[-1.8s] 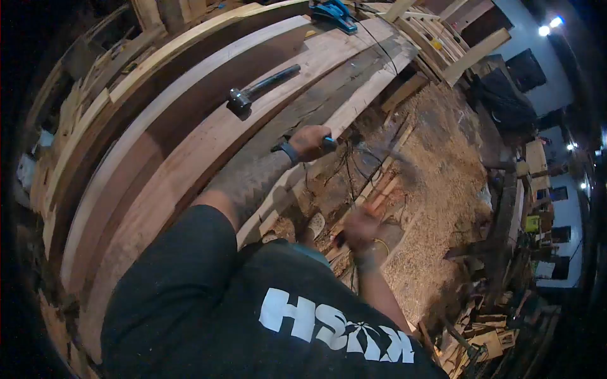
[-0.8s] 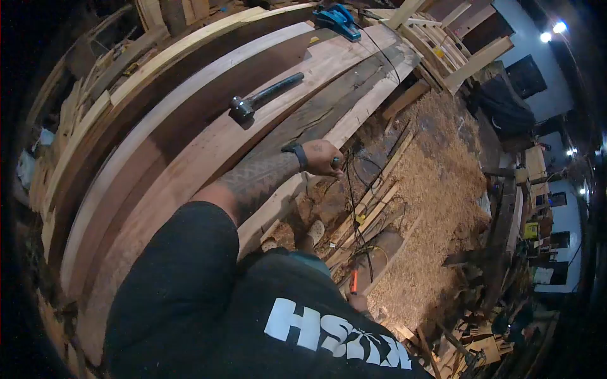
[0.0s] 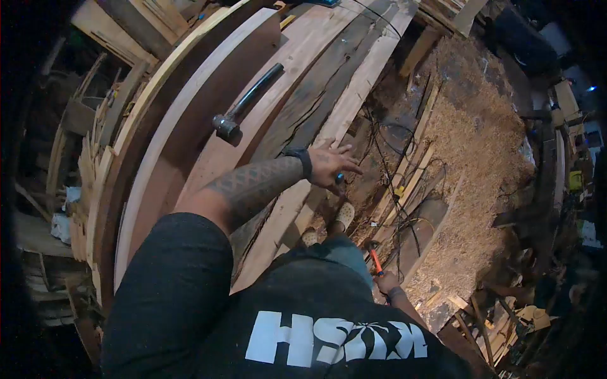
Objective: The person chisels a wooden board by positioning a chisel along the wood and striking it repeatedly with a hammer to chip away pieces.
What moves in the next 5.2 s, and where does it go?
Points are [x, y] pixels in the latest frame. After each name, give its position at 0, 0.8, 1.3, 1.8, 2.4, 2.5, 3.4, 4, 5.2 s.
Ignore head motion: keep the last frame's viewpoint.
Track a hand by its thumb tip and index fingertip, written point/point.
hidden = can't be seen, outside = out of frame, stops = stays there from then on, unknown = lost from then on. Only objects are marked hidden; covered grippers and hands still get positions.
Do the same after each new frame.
orange-handled claw hammer: [376, 261] [387, 250] [387, 254] [374, 283] [373, 266] [372, 270] [417, 294] [482, 341] outside
blue-handled chisel: [339, 178] [342, 182] [343, 162] [226, 210] [259, 178] [261, 177] [269, 171] [282, 178] [289, 175]
left hand: [339, 194]/[359, 172] [339, 182]/[345, 172] [338, 165]/[336, 156] [246, 212]/[239, 205] [275, 171]/[268, 166] [278, 171]/[271, 166] [285, 186]/[278, 172] [296, 193]/[287, 180] [298, 192]/[290, 178]
right hand: [374, 280]/[380, 279] [382, 268]/[387, 272] [383, 272]/[392, 275] [377, 297]/[383, 295] [374, 283]/[378, 287] [375, 286]/[380, 289] [350, 309]/[348, 296] [423, 315]/[422, 303] [415, 362]/[419, 332]

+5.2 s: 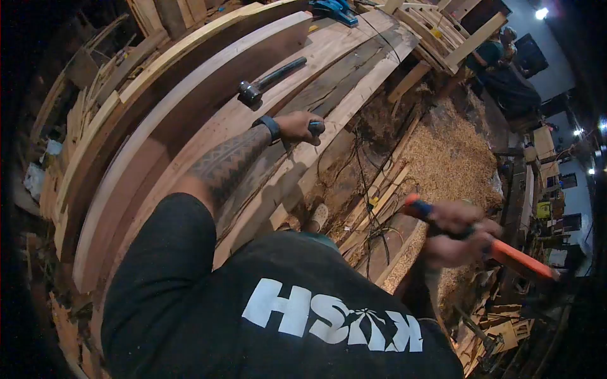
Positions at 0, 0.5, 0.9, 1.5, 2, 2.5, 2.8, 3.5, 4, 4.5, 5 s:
orange-handled claw hammer: [503, 252] [510, 242] [393, 196] [380, 200] [359, 253] [387, 178] [458, 197] [395, 217] [354, 209] [364, 239] [359, 245]
blue-handled chisel: [312, 129] [312, 131] [312, 131] [314, 132] [333, 138] [319, 134] [318, 133] [319, 137] [318, 138] [326, 141] [336, 159]
left hand: [317, 144]/[312, 132] [324, 145]/[313, 131] [324, 143]/[315, 130] [322, 142]/[315, 131] [336, 141]/[333, 136] [324, 140]/[318, 134] [322, 140]/[317, 135] [320, 141]/[317, 137] [320, 140]/[318, 136] [330, 151]/[323, 144] [339, 174]/[329, 163]
right hand: [452, 231]/[446, 203] [469, 228]/[464, 213] [377, 217]/[377, 215] [353, 231]/[357, 224] [359, 256]/[362, 254] [357, 206]/[359, 209] [421, 205]/[418, 202] [380, 235]/[381, 240] [339, 230]/[347, 225] [354, 257]/[358, 263] [355, 263]/[359, 268]

